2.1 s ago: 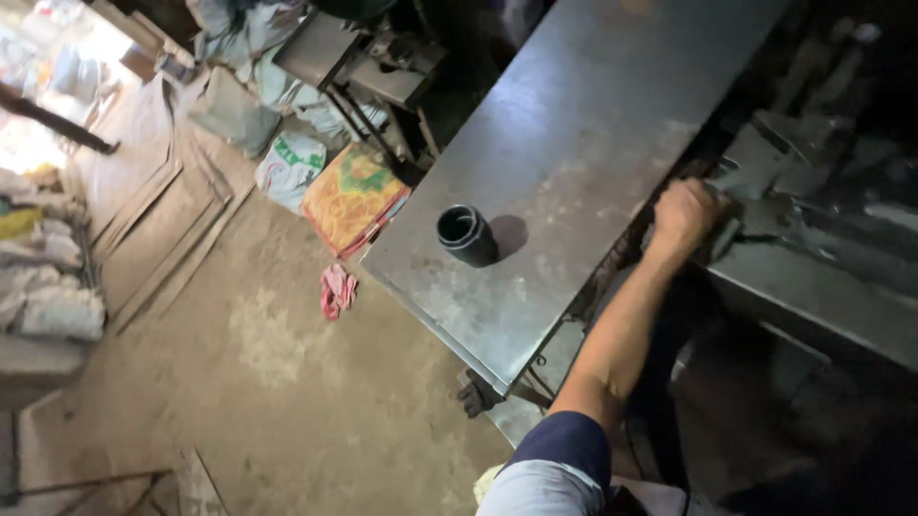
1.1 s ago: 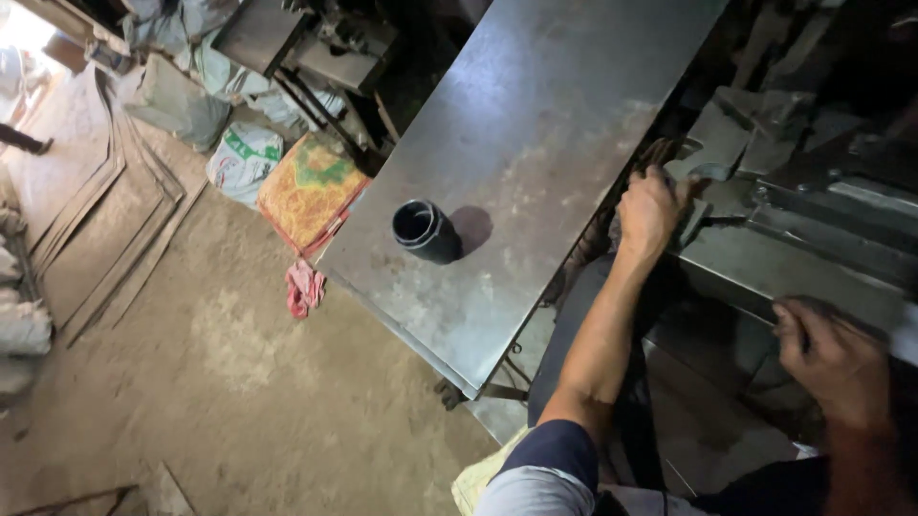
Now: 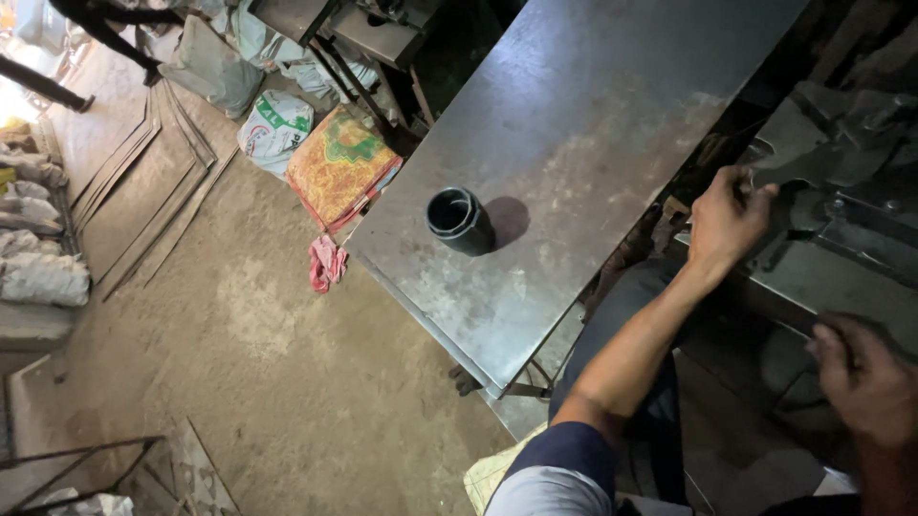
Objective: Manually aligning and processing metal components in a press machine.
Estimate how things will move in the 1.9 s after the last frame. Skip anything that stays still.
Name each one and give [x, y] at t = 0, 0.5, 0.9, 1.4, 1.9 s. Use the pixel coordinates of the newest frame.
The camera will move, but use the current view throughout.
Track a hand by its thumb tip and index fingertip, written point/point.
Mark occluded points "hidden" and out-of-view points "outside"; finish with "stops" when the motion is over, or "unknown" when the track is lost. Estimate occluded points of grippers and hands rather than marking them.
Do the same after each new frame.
flat metal plate with curved cutout: [782, 165] [872, 241] [890, 253] [874, 240] [869, 243]
left hand: [773, 187]/[745, 179] [871, 274]/[845, 259] [864, 281]/[842, 268] [845, 272]/[831, 245] [824, 265]/[814, 240]
right hand: [821, 336]/[827, 335] outside/[906, 346] [878, 324]/[858, 327] [873, 286]/[861, 293] [875, 284]/[858, 297]

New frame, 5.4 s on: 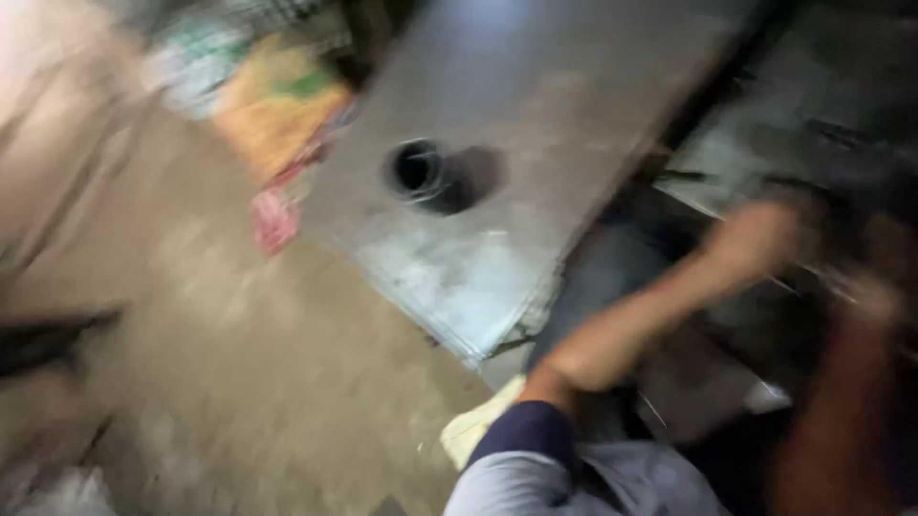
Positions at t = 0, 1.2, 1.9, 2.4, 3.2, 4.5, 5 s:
flat metal plate with curved cutout: hidden [832, 205] [850, 193] [841, 181] [884, 218] hidden hidden
left hand: [796, 234]/[793, 230] [776, 210]/[821, 185] [788, 237]/[798, 239] [728, 171]/[733, 162] [685, 147]/[661, 130] [647, 129]/[633, 120] [638, 116]/[628, 108]
right hand: [697, 174]/[688, 183] [870, 227]/[827, 228] [851, 245]/[853, 227] [822, 227]/[838, 212] outside/[914, 252] outside outside

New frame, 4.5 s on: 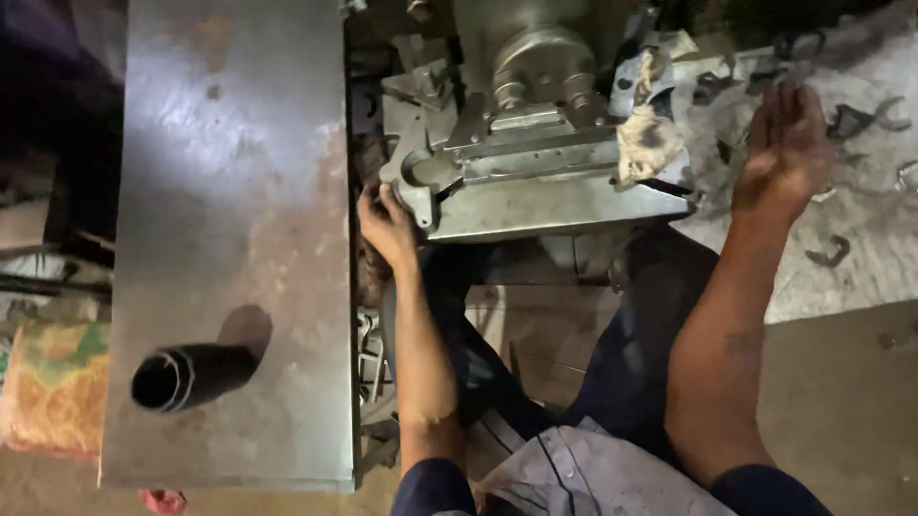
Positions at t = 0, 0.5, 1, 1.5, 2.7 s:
stained white rag: [648, 145] [638, 125] [635, 127] [647, 133] [647, 133]
left hand: [382, 187]/[371, 185] [369, 182]/[361, 178] [371, 186]/[364, 182] [388, 185]/[380, 185] [400, 163]/[382, 181]
right hand: [806, 123]/[806, 91] [652, 129]/[645, 125] [615, 141]/[609, 137] [596, 154]/[594, 155] [592, 157]/[593, 159]

